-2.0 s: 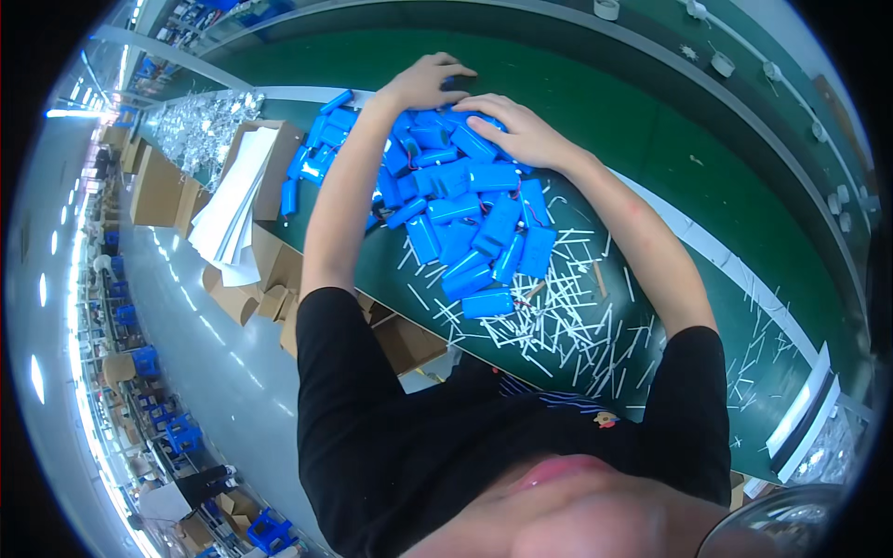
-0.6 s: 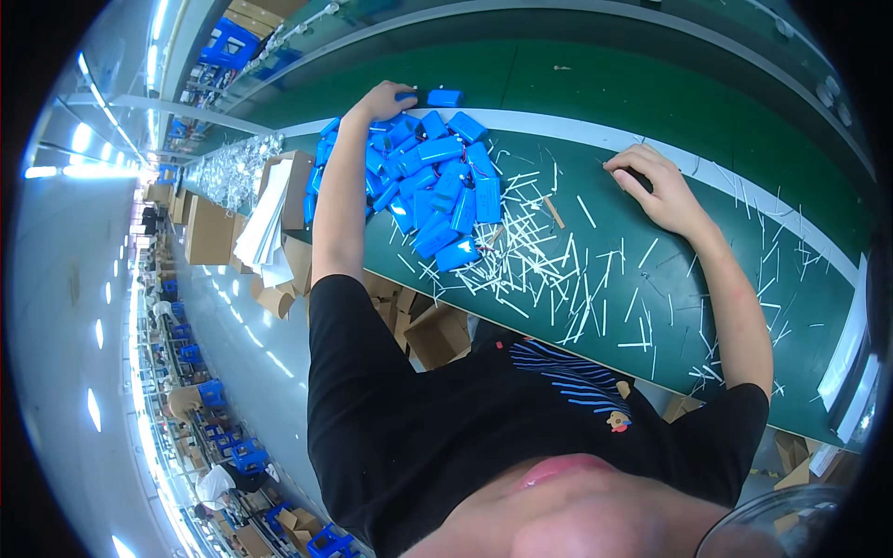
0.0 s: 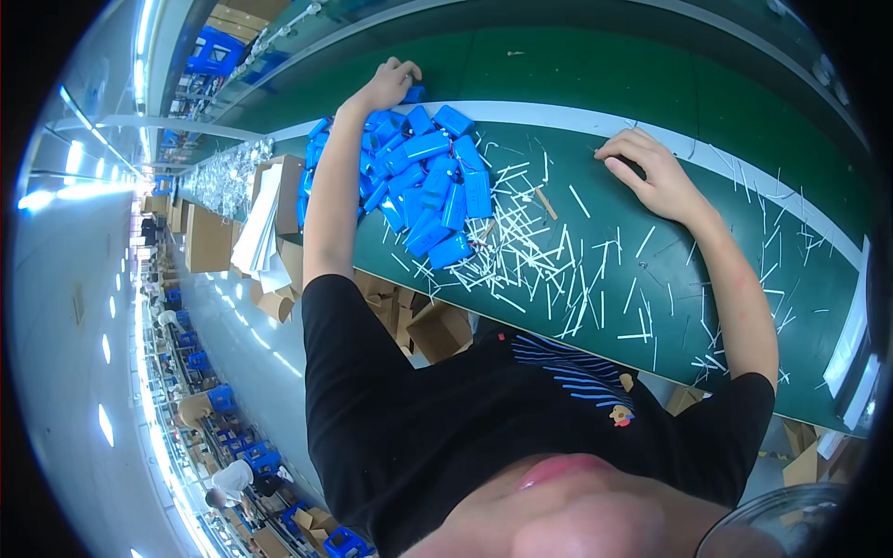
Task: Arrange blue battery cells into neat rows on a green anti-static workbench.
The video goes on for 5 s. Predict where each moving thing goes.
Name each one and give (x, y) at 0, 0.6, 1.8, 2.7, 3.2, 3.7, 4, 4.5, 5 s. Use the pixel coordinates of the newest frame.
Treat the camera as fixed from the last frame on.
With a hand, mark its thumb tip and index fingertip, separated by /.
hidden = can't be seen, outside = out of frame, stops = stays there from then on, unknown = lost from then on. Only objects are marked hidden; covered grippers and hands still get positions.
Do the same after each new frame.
blue battery pack: hidden hidden (669, 226) (643, 214) (648, 214) (645, 221) (647, 218) (634, 213) (639, 186)
blue battery pack: hidden hidden (604, 208) (604, 208) (604, 208) (615, 214) (605, 206) (609, 208) (605, 168)
blue battery pack: hidden hidden hidden (570, 196) (561, 198) (566, 180) (573, 180) (579, 209) (574, 153)
left hand: (415, 79)/(411, 67) (403, 83)/(404, 74) (354, 94)/(332, 94) (569, 223)/(588, 173) (544, 222)/(564, 169) (616, 251)/(655, 202) (595, 223)/(613, 173) (593, 215)/(615, 174) (569, 188)/(578, 149)
right hand: (612, 164)/(606, 161) (609, 161)/(603, 154) (658, 240)/(661, 193) (625, 236)/(637, 179) (640, 244)/(646, 191) (618, 242)/(632, 189) (627, 243)/(632, 184) (636, 244)/(633, 188) (639, 207)/(634, 162)

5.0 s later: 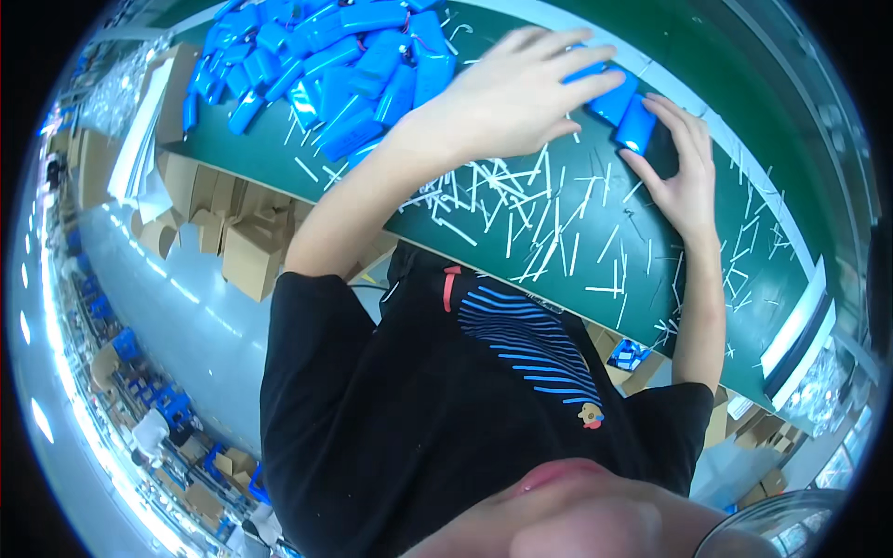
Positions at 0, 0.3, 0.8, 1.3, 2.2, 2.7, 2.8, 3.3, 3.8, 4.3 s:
blue battery pack: hidden hidden (445, 112) (481, 177) stops
blue battery pack: hidden hidden (507, 100) (521, 177) (517, 178) stops
blue battery pack: hidden hidden hidden (398, 149) (454, 186) stops
blue battery pack: hidden hidden hidden hidden (352, 156) (398, 172) (397, 174) stops
blue battery pack: hidden hidden hidden hidden (357, 119) (357, 119) (357, 119) (362, 128) (389, 162) hidden
blue battery pack: hidden hidden hidden hidden hidden hidden hidden (401, 70) (493, 94) (441, 137)
blue battery pack: hidden hidden hidden hidden hidden hidden hidden (430, 62) (522, 86) (512, 130)
left hand: (555, 103)/(588, 63) (374, 132)/(367, 99) (463, 159)/(460, 141) (403, 169)/(399, 139) (375, 164)/(361, 140) (423, 192)/(423, 167) (420, 196)/(422, 169) (373, 134)/(352, 107) (396, 164)/(382, 129) (433, 161)/(431, 114)
right hand: (628, 148)/(642, 100) (528, 135)/(521, 86) (506, 108)/(489, 72) (524, 165)/(512, 131) (507, 165)/(495, 135) (453, 124)/(434, 88) (442, 98)/(421, 52) (433, 96)/(412, 59) (504, 87)/(493, 63) (508, 163)/(503, 104)

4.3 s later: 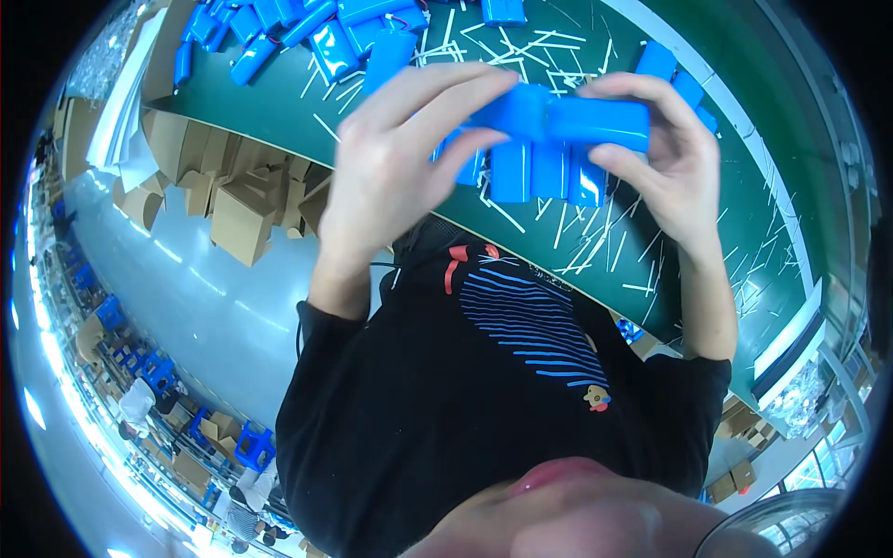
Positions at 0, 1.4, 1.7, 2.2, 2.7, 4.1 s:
blue battery pack: (550, 170) (542, 168) (713, 186) (698, 149) (705, 134) (715, 151)
blue battery pack: (587, 179) (574, 183) (732, 212) (716, 167) (723, 152) (733, 169)
blue battery pack: (467, 165) (460, 162) (449, 161) (466, 131) (617, 46) (626, 55)
blue battery pack: hidden (422, 153) (408, 168) (402, 129) (571, 27) (591, 32)
blue battery pack: (509, 112) (387, 131) hidden hidden hidden (552, 15)
left hand: (492, 135)/(505, 84) (470, 208)/(469, 117) (460, 200)/(446, 115) (482, 167)/(462, 52) (597, 83)/(630, 19) (501, 12)/outside
right hand: (588, 157)/(590, 92) (538, 205)/(566, 120) (669, 218)/(727, 153) (667, 160)/(707, 109) (679, 139)/(712, 96) (703, 152)/(726, 113)

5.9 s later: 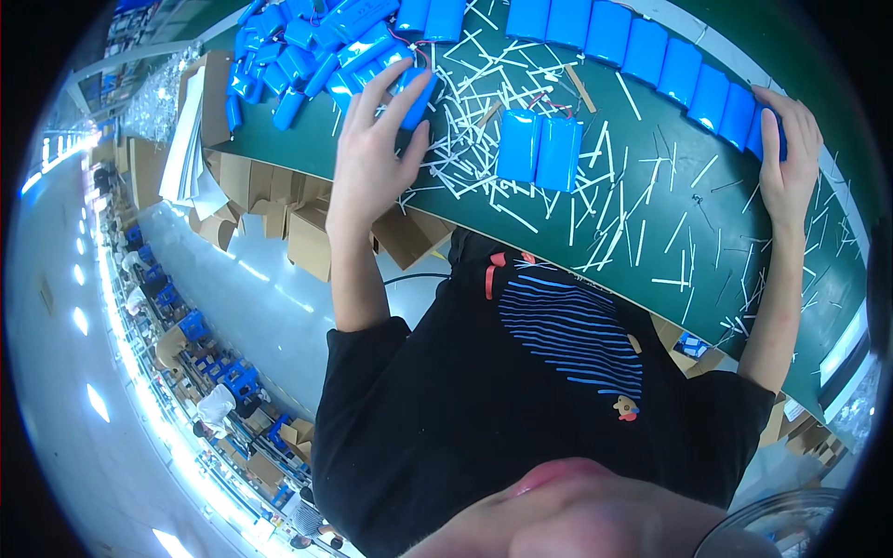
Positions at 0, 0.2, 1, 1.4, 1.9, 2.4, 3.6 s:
blue battery pack: (416, 98) (448, 118) (492, 125) stops
blue battery pack: (445, 20) (445, 20) (466, 38) (608, 188) (602, 167) stops
blue battery pack: hidden hidden hidden hidden hidden (675, 207) (637, 172)
blue battery pack: hidden hidden hidden hidden hidden (418, 2) (445, 141)
left hand: (429, 124)/(421, 71) (465, 143)/(458, 85) (463, 49)/(457, 20) (594, 179)/(625, 168) (441, 2)/outside (652, 225)/(697, 179) (449, 174)/(466, 105)

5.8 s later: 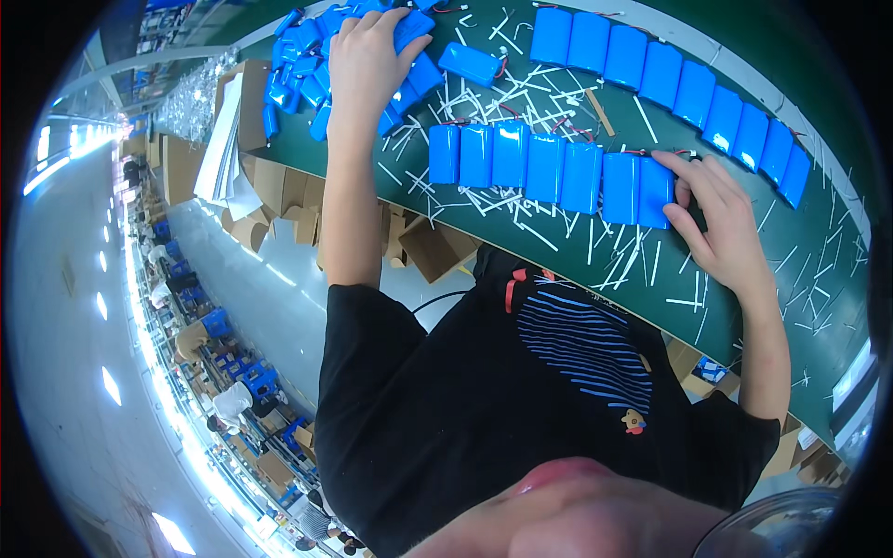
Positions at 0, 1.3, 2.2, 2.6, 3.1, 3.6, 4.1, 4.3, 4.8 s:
blue battery pack: (582, 177) (582, 177) (582, 177) (582, 177) (582, 177) (580, 177) (709, 221) (825, 216) (801, 188)
blue battery pack: (621, 188) (621, 188) (621, 188) (621, 188) (621, 188) (618, 188) (730, 241) (833, 237) (806, 209)
blue battery pack: (476, 156) (476, 156) (476, 156) (476, 156) (476, 156) (475, 155) (466, 156) (443, 150) (510, 67)
blue battery pack: (444, 153) (444, 153) (444, 153) (444, 153) (444, 153) (446, 156) (440, 161) (422, 149) (478, 59)
blue battery pack: (470, 63) (476, 77) (515, 28) stops
blue battery pack: hidden hidden (476, 13) (474, 35) (395, 139) (422, 145) hidden hidden hidden
left hand: (418, 28)/(402, 7) (484, 62)/(503, 29) (504, 39)/(486, 15) (486, 46)/(484, 14) (412, 141)/(401, 104) (476, 176)/(457, 116) (479, 195)/(461, 119) (466, 192)/(439, 112) (531, 135)/(485, 15)

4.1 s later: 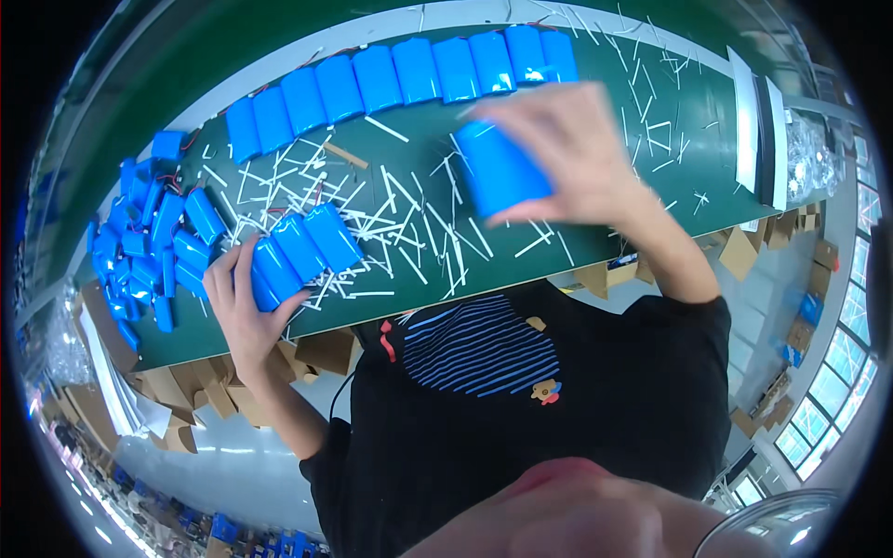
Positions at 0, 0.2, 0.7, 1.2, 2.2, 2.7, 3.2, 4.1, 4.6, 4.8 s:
blue battery pack: (491, 170) (611, 66) (575, 62) (585, 62) (585, 62) (585, 62) hidden hidden hidden hidden
blue battery pack: (332, 239) (332, 239) (332, 239) (332, 239) (331, 240) (459, 150) (699, 65) (705, 82) (708, 88) (698, 94)
blue battery pack: (300, 247) (300, 247) (300, 247) (301, 248) (302, 251) (412, 167) hidden hidden hidden hidden
blue battery pack: (527, 167) (633, 75) (594, 74) (598, 72) (609, 67) (609, 67) hidden hidden hidden hidden
blue battery pack: (276, 269) (255, 278) (233, 194) (678, 85) hidden hidden hidden hidden hidden hidden
blue battery pack: (260, 289) (239, 290) (205, 211) hidden hidden hidden hidden hidden hidden hidden
left hand: (311, 290)/(254, 240) (299, 296)/(234, 247) (298, 225)/(202, 154) (672, 117)/(642, 65) (357, 261)/(290, 203) (452, 198)/(428, 93) (660, 98)/(687, 39) (652, 68)/(636, 46) (509, 50)/(518, 13) (320, 117)/(319, 78)
right hand: (492, 209)/(485, 109) (585, 97)/(597, 32) (565, 87)/(567, 43) (714, 52)/(712, 46) (658, 69)/(648, 48) (680, 88)/(619, 62) (709, 51)/(683, 37) (688, 75)/(686, 54) (705, 87)/(704, 76) (697, 97)/(694, 81)

